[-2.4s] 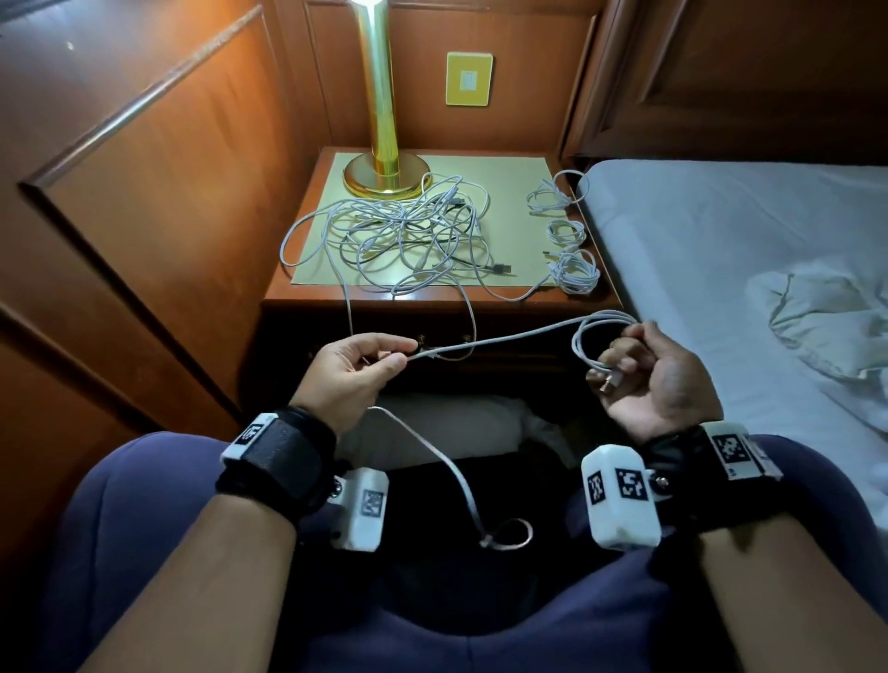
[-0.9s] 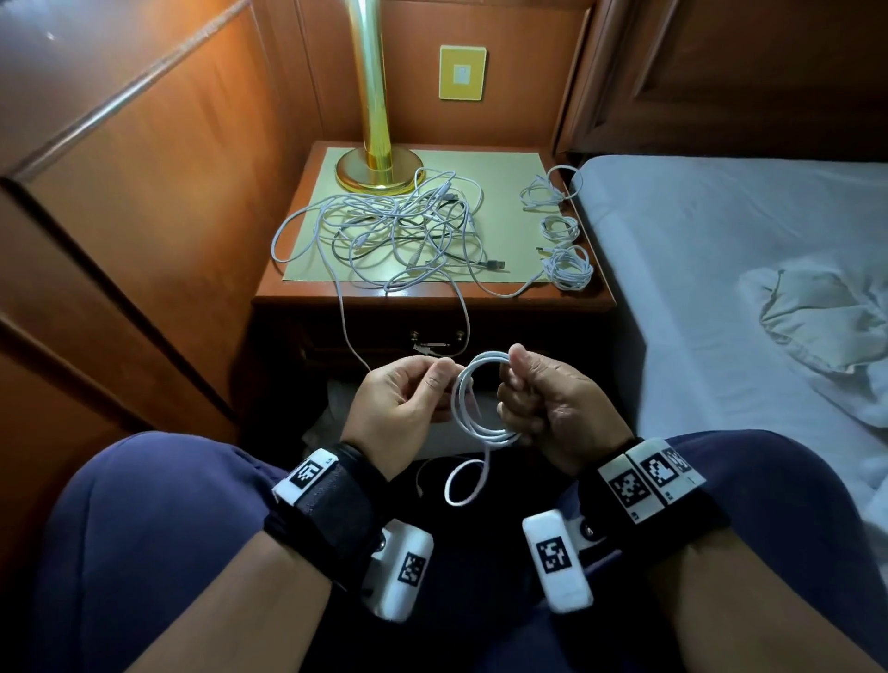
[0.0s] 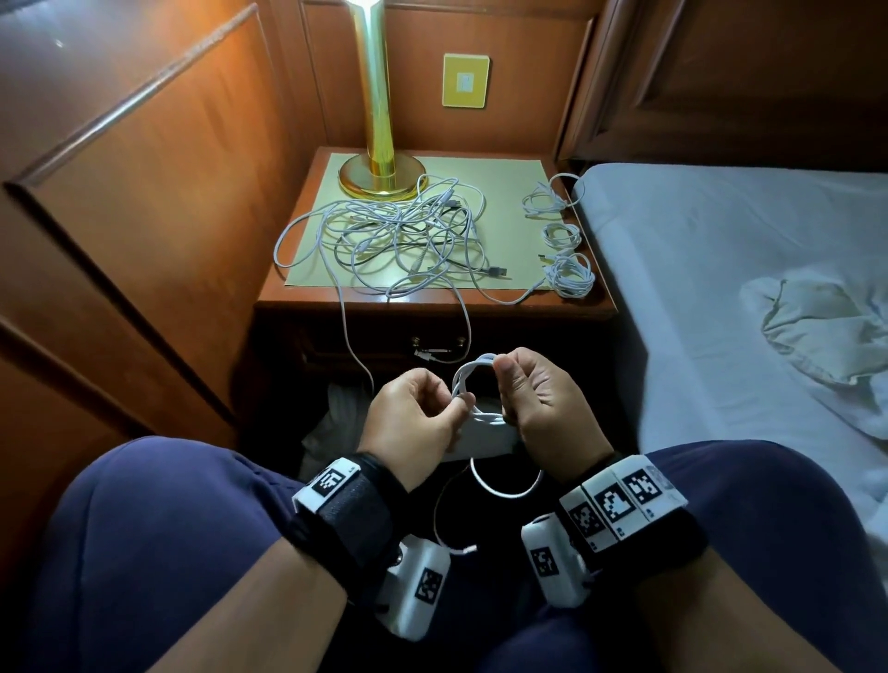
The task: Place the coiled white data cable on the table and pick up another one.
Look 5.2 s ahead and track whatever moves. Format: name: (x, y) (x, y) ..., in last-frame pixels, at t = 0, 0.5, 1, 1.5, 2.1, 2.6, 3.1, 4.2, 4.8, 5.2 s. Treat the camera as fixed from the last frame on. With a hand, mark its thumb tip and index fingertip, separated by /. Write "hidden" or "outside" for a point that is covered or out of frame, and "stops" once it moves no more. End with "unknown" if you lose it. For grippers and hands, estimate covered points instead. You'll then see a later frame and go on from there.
white data cable: (480, 389) (486, 375) (549, 351) (702, 302) (593, 336) (594, 288) (621, 312) (585, 311) (496, 356) (476, 369)
left hand: (470, 394)/(444, 405) (452, 360)/(460, 381) (428, 375)/(406, 410) (420, 368)/(401, 432) (454, 348)/(448, 403) (506, 374)/(474, 396) (386, 321)/(352, 355) (398, 347)/(370, 367) (477, 392)/(470, 415) (430, 351)/(429, 355)
right hand: (499, 360)/(504, 398) (502, 345)/(508, 377) (606, 298)/(589, 358) (865, 193)/(759, 316) (636, 270)/(629, 352) (637, 268)/(600, 309) (664, 274)/(638, 312) (599, 292)/(590, 316) (500, 348)/(499, 370) (504, 345)/(522, 376)

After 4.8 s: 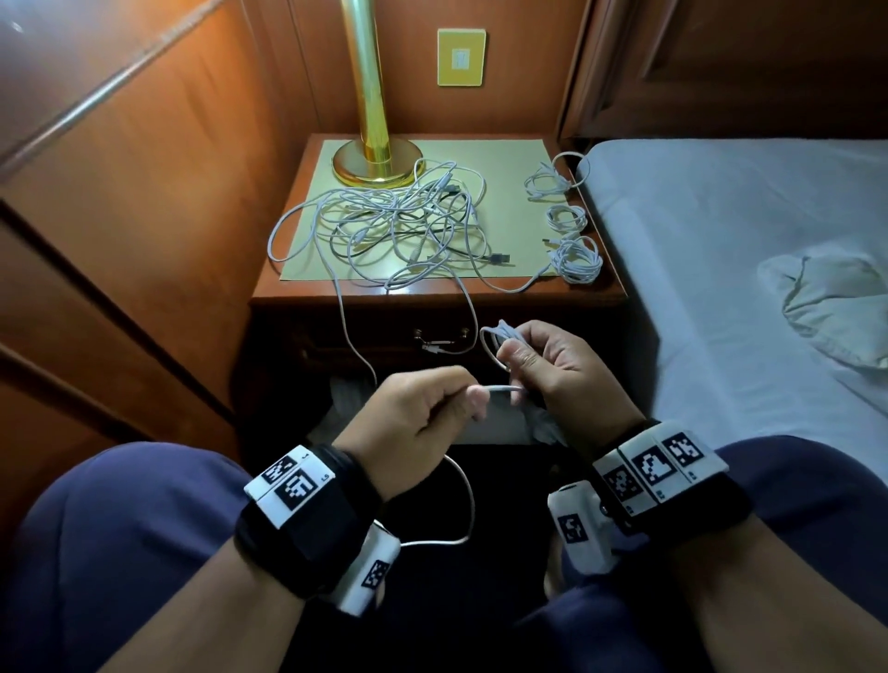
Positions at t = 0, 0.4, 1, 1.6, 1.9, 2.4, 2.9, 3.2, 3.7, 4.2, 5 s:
white data cable: (501, 350) (480, 365) (477, 371) (467, 373) (461, 376) (464, 373) (473, 364) (499, 343) (556, 322) (587, 305) (463, 395)
left hand: (482, 389)/(475, 413) (431, 347)/(429, 350) (470, 364)/(478, 378) (455, 370)/(461, 371) (451, 372)/(451, 357) (436, 374)/(465, 343) (438, 368)/(427, 377) (439, 347)/(431, 386) (397, 324)/(375, 366) (399, 334)/(383, 362) (433, 345)/(435, 358)
right hand: (505, 341)/(505, 364) (509, 338)/(529, 371) (513, 330)/(522, 367) (490, 347)/(485, 382) (479, 361)/(467, 375) (477, 356)/(475, 372) (492, 346)/(504, 368) (535, 314)/(537, 342) (585, 292)/(572, 326) (608, 280)/(595, 303) (484, 355)/(473, 390)

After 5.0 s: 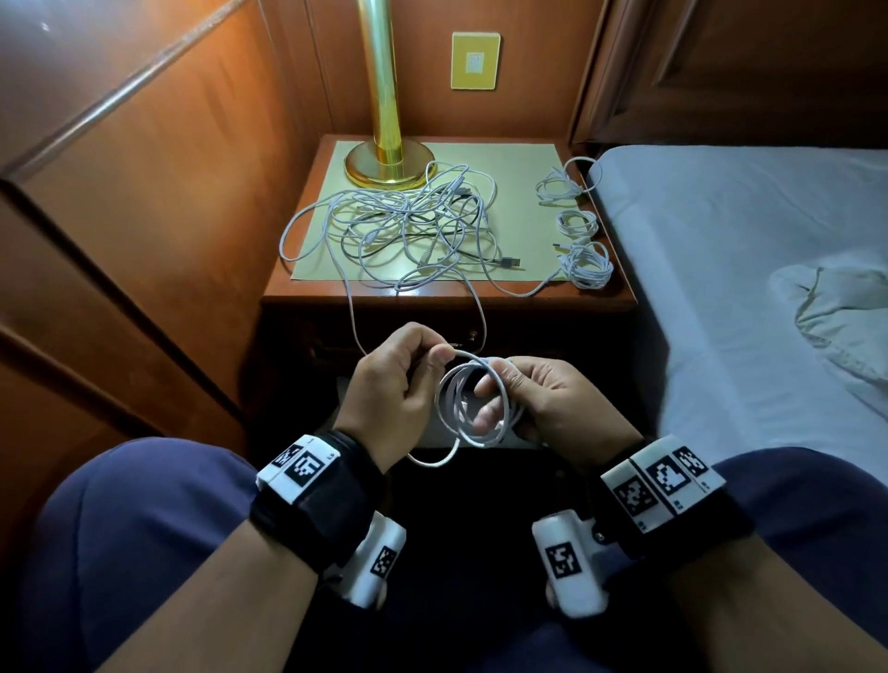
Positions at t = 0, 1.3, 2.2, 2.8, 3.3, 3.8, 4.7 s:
white data cable: (473, 398) (469, 379) (516, 354) (507, 342) (480, 358) (467, 367) (505, 337)
left hand: (444, 348)/(446, 361) (454, 364)/(487, 343) (445, 353)/(441, 362) (461, 383)/(468, 387) (475, 375)/(465, 349) (457, 396)/(473, 338) (457, 365)/(458, 370)
right hand: (495, 359)/(483, 394) (503, 336)/(482, 371) (541, 327)/(544, 358) (545, 318)/(535, 360) (510, 342)/(495, 356) (493, 351)/(482, 375) (529, 332)/(529, 326)

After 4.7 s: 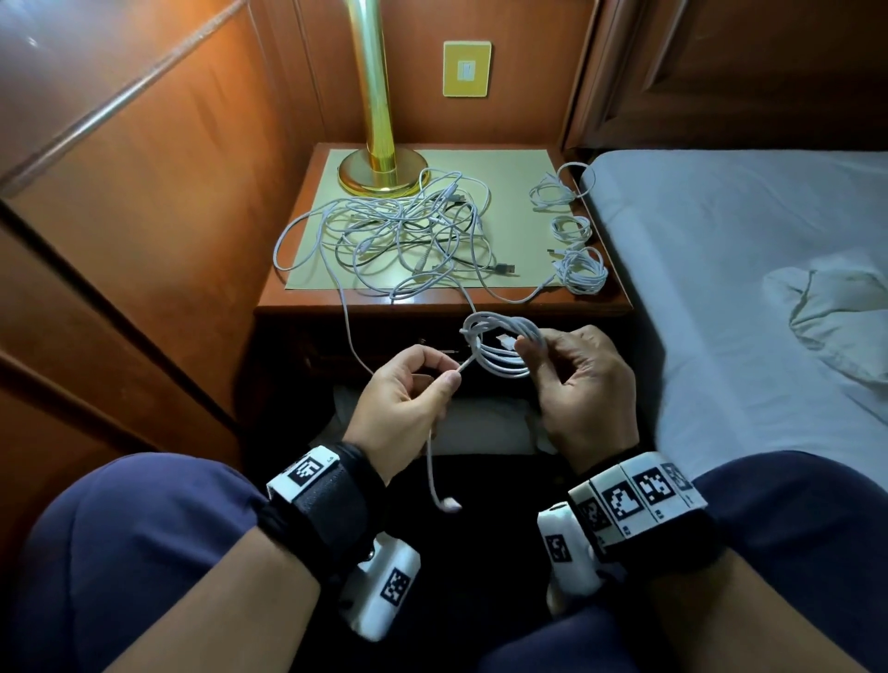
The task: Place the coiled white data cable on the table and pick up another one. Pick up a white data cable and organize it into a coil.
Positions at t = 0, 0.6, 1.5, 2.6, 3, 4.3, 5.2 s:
white data cable: (501, 346) (477, 346) (465, 350) (472, 366) (481, 366) (475, 220) (516, 155)
left hand: (453, 374)/(454, 379) (474, 391)/(465, 373) (464, 372)/(450, 345) (471, 375)/(445, 378) (474, 374)/(460, 373) (470, 210)/(440, 219) (424, 143)/(422, 151)
right hand: (525, 340)/(525, 334) (502, 349)/(503, 355) (493, 354)/(495, 368) (494, 367)/(499, 378) (524, 349)/(526, 354) (494, 219)/(495, 224) (528, 162)/(520, 162)

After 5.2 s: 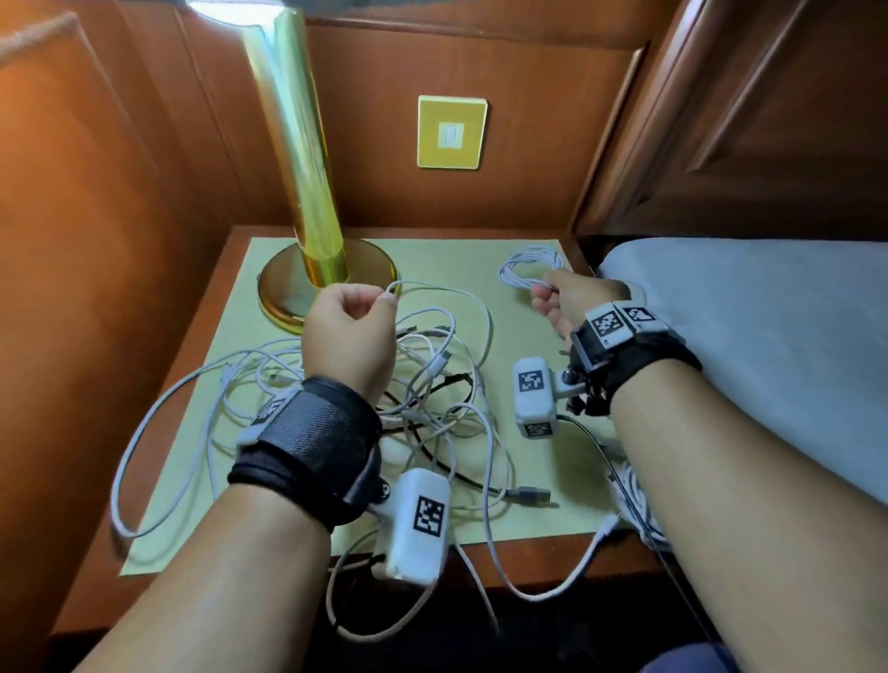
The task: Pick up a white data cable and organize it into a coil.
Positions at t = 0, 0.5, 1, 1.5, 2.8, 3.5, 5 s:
white data cable: (530, 268) (541, 228) (527, 259) (551, 286) stops
white data cable: hidden hidden hidden hidden (464, 572) (531, 556) (552, 480)
left hand: (392, 286)/(388, 292) (399, 288)/(399, 290) (396, 301)/(394, 303) (394, 354)/(391, 361) (447, 531)/(441, 545) (389, 479)/(396, 436) (347, 479)/(379, 422)
right hand: (548, 280)/(540, 286) (552, 244)/(549, 250) (534, 238)/(539, 247) (553, 237)/(541, 271) (520, 442)/(482, 457) (595, 441)/(646, 484) (644, 363)/(658, 411)

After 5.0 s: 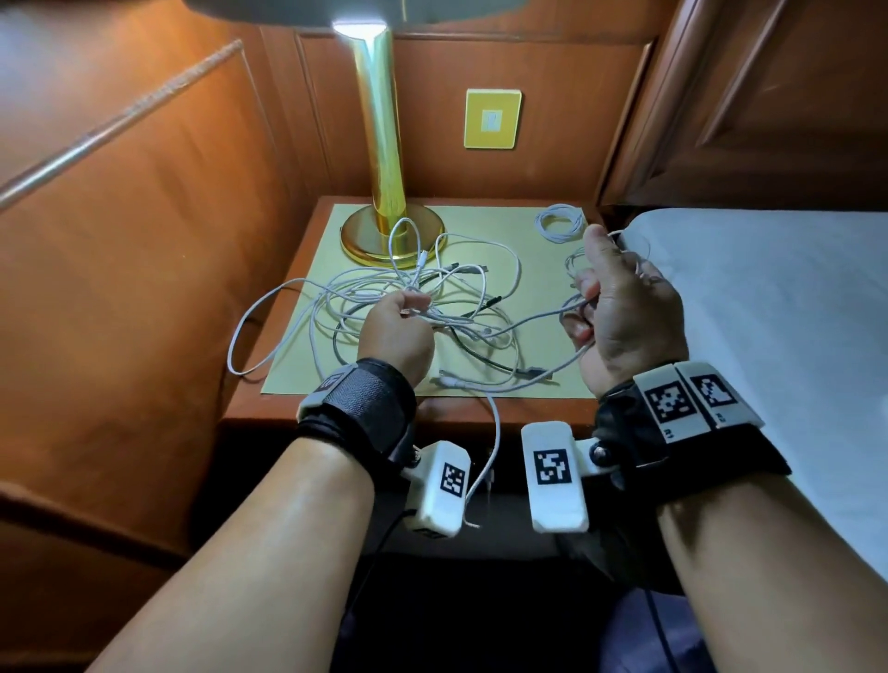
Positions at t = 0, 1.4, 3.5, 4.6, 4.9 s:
white data cable: (541, 322) (513, 371) (486, 304) outside outside
left hand: (408, 329)/(430, 297) (490, 295)/(497, 266) (478, 265)/(489, 249) outside outside
right hand: (594, 228)/(607, 265) (511, 341)/(522, 360) (540, 255)/(527, 272) outside/(448, 645) outside/(511, 657)

